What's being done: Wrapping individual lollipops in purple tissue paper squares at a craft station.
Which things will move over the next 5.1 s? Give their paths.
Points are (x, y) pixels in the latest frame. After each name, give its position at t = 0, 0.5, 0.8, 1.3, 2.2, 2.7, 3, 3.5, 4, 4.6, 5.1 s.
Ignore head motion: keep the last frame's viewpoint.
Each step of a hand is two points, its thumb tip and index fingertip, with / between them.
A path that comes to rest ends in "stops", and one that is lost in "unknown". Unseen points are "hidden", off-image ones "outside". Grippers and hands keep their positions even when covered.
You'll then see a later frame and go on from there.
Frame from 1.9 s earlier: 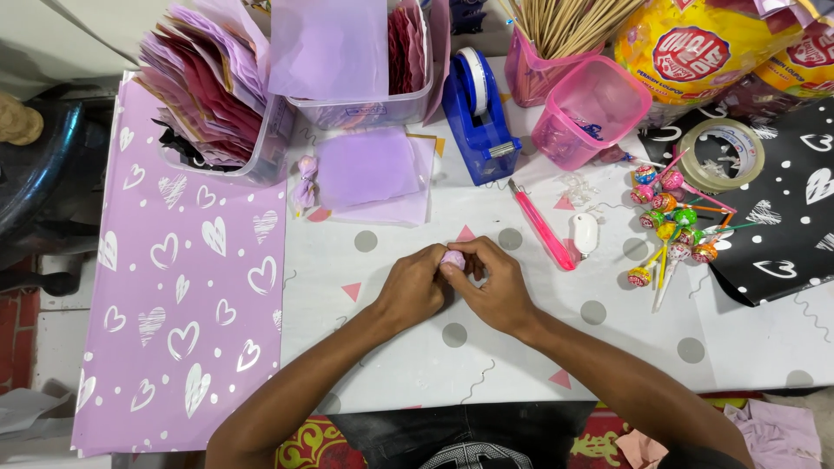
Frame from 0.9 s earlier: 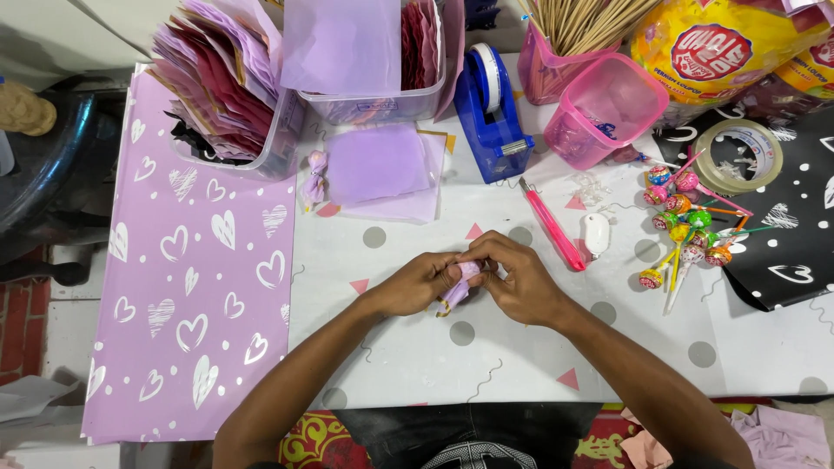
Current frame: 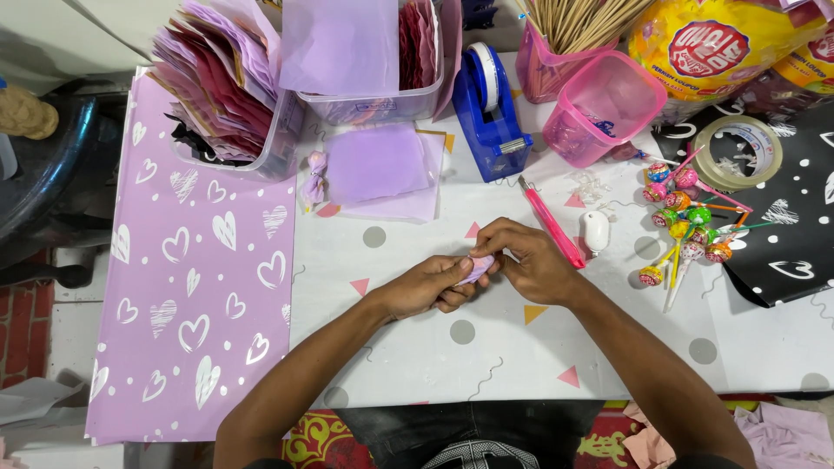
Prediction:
lollipop wrapped in purple tissue: (480, 266) (475, 256) (472, 254) (474, 259) (467, 247) (475, 262) (476, 269) (471, 246) (474, 263) (474, 251) (476, 255)
left hand: (470, 257)/(471, 282) (468, 258)/(463, 275) (469, 258)/(461, 271) (468, 259)/(463, 280) (462, 248)/(459, 261) (464, 252)/(466, 284) (469, 257)/(464, 285) (465, 256)/(463, 257) (462, 258)/(466, 284) (467, 259)/(469, 263) (464, 263)/(475, 275)
right hand: (490, 255)/(475, 256) (477, 272)/(471, 242) (473, 261)/(465, 242) (477, 262)/(465, 251) (475, 266)/(466, 236) (479, 260)/(468, 254) (485, 258)/(472, 261) (477, 250)/(465, 233) (484, 257)/(471, 256) (473, 261)/(468, 240) (476, 259)/(470, 247)

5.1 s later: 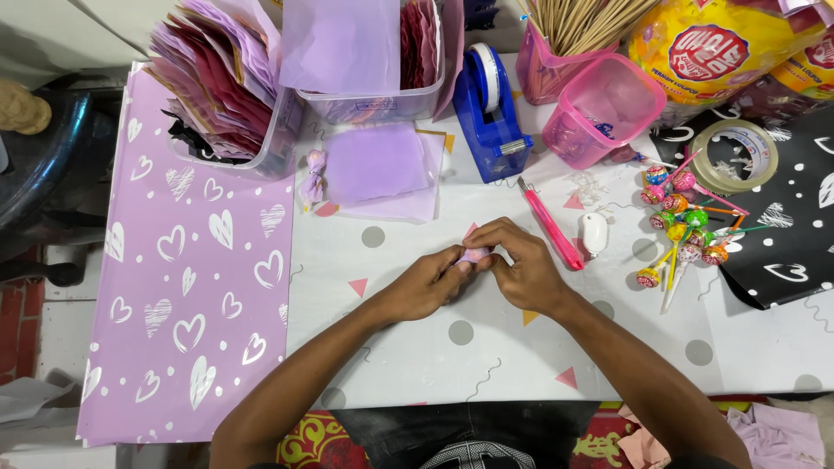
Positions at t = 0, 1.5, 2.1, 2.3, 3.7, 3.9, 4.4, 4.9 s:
lollipop wrapped in purple tissue: (476, 255) (470, 248) (474, 259) (479, 254) (473, 237) stops
left hand: (463, 264)/(474, 275) (459, 251)/(456, 264) (464, 255)/(461, 280) (466, 257)/(479, 271) (462, 251)/(462, 236) (462, 252)/(462, 236) (460, 244)/(462, 243) (463, 245)/(462, 241)
right hand: (476, 259)/(470, 247) (471, 251)/(463, 238) (476, 256)/(462, 256) (483, 249)/(468, 246) (587, 132)/(575, 134) (585, 123)/(574, 129) (614, 77)/(612, 77) (499, 217)/(487, 213)

